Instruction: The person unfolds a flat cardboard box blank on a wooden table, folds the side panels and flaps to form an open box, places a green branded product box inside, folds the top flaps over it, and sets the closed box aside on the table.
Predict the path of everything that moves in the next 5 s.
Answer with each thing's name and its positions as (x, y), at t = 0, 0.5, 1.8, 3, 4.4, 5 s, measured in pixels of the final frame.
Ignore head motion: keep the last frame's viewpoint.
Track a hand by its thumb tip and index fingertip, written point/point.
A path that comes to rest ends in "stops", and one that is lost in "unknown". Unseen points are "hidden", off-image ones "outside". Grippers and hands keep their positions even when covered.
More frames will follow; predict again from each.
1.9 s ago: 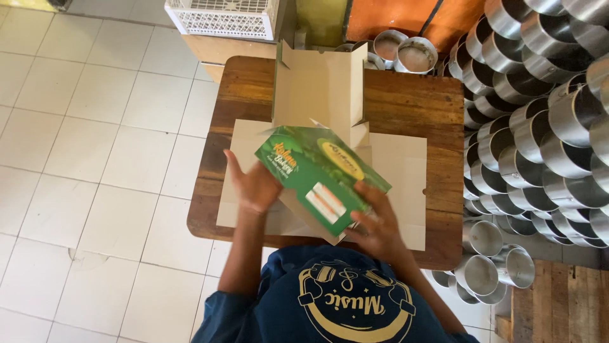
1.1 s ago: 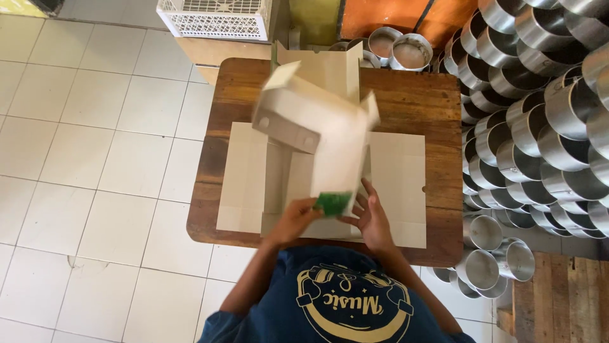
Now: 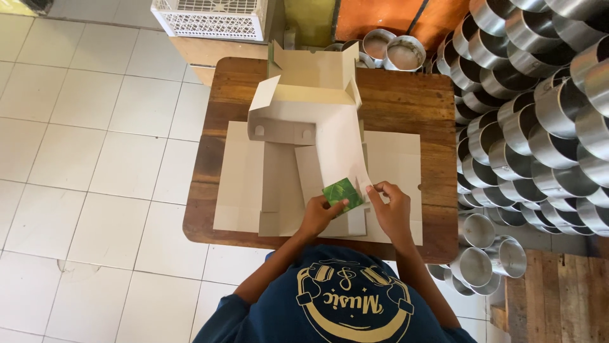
green printed cardboard bakery box: (319, 145) (319, 146) (308, 138) (318, 143) (319, 141) (322, 191)
left hand: (346, 203)/(343, 207) (344, 207)/(346, 199) (349, 203)/(352, 191) (363, 227)/(370, 215) (330, 202)/(331, 171) (309, 230)/(328, 205)
right hand: (368, 189)/(370, 191) (362, 191)/(363, 201) (359, 200)/(361, 199) (357, 240)/(362, 228) (329, 237)/(330, 227) (362, 185)/(390, 141)

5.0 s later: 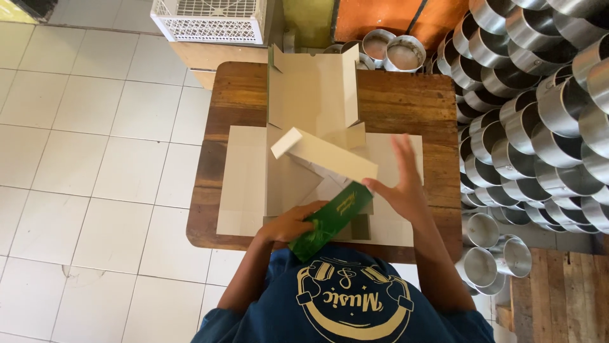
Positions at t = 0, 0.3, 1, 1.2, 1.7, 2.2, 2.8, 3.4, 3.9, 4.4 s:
green printed cardboard bakery box: (325, 189) (319, 199) (333, 175) (340, 175) (338, 172) (341, 173) (321, 188) stops
left hand: (313, 228)/(332, 202) (316, 236)/(334, 213) (378, 240)/(364, 210) (369, 216)/(358, 211) (372, 206)/(362, 202) (357, 190)/(350, 197) (339, 184)/(344, 185) stops
right hand: (365, 182)/(393, 138) (343, 205)/(346, 165) (376, 170)/(379, 155) (403, 157)/(390, 160) (402, 149)/(392, 155) (402, 156)/(403, 161) (355, 187)/(355, 180) (353, 187)/(351, 184) (350, 194)/(354, 176) (357, 188)/(357, 185)

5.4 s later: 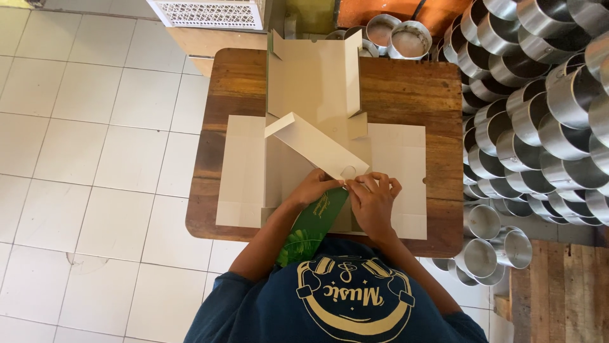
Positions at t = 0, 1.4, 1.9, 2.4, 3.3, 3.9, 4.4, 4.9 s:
green printed cardboard bakery box: (316, 179) (324, 195) (325, 196) (332, 191) stops
left hand: (342, 181)/(347, 178) (307, 166)/(321, 164) (310, 178)/(314, 172) (330, 171)/(328, 171) (340, 177)/(343, 177) (344, 179)/(345, 181) (342, 182)/(342, 180) (339, 184)/(343, 164)
right hand: (348, 188)/(348, 182) (336, 196)/(327, 176) (357, 205)/(336, 192) (366, 191)/(356, 167) (351, 181)/(358, 173) (358, 181)/(359, 174) (355, 180)/(356, 179) (347, 175)/(350, 171)

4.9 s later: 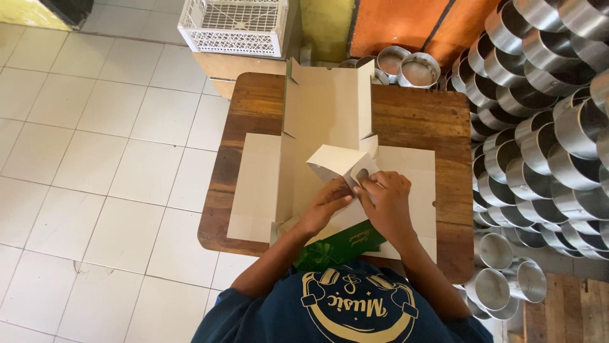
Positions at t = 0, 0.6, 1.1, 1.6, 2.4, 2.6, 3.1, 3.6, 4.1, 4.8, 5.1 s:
green printed cardboard bakery box: (344, 205) (341, 204) (341, 204) (341, 201) (347, 207) (352, 193) (336, 176) (323, 186) (334, 189) (329, 185) (329, 178)
left hand: (348, 199)/(353, 180) (352, 203)/(357, 194) (352, 204)/(357, 180) (351, 206)/(356, 192) (345, 203)/(347, 190) (340, 210)/(346, 206) (315, 208)/(297, 207) (289, 214)/(286, 199) (290, 240)/(285, 210) (297, 229)/(290, 211) (289, 204)/(276, 183)
right hand: (357, 190)/(360, 186) (362, 190)/(363, 186) (359, 190)/(361, 186) (351, 203)/(351, 187) (409, 189)/(409, 172) (430, 186)/(417, 170) (384, 205)/(382, 184) (364, 231)/(368, 219) (353, 247)/(361, 241) (347, 229)/(351, 213) (366, 195)/(379, 182)

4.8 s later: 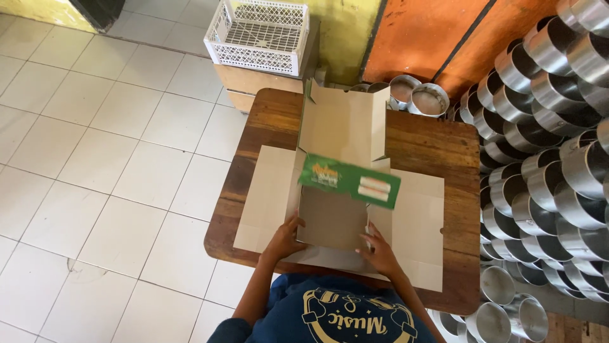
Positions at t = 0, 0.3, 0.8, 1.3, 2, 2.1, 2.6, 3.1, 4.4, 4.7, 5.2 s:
left hand: (306, 246)/(301, 227) (300, 221)/(289, 199) (310, 188)/(308, 157) (300, 184)/(308, 170) (289, 188)/(287, 176) (304, 205)/(293, 191) (322, 230)/(297, 201) (321, 227)/(293, 193) (309, 215)/(293, 216) (301, 216)/(295, 214) (304, 215)/(297, 194)
right hand: (356, 250)/(360, 235) (378, 218)/(390, 206) (376, 191)/(378, 183) (378, 199)/(375, 183) (381, 214)/(379, 197) (380, 215)/(381, 203) (364, 222)/(379, 205) (363, 221)/(379, 207) (365, 219)/(382, 211) (359, 223)/(373, 209) (356, 223)/(376, 211)

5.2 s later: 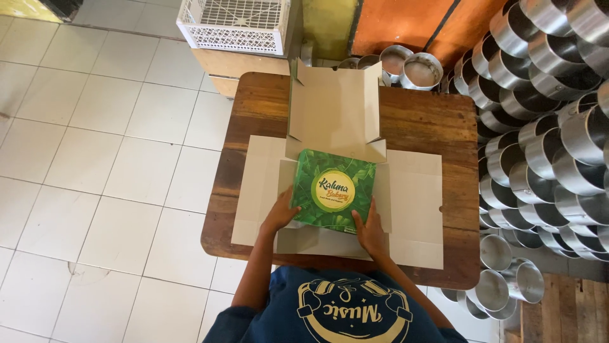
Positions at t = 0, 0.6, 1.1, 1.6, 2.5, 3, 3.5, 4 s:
green printed cardboard bakery box: (332, 191) (335, 188) (334, 188) (273, 171) (248, 106) (256, 92) stops
left hand: (301, 208)/(292, 186) (316, 190)/(296, 175) (313, 192)/(295, 178) (250, 184)/(235, 176) (226, 116)/(217, 113) (235, 104)/(222, 95) (278, 187)/(264, 169) (305, 201)/(282, 177)
right hand: (354, 213)/(374, 198) (353, 208)/(373, 193) (353, 209)/(371, 193) (308, 195)/(319, 167) (266, 144)/(268, 113) (280, 133)/(285, 105) (372, 188)/(401, 173) (357, 200)/(383, 178)

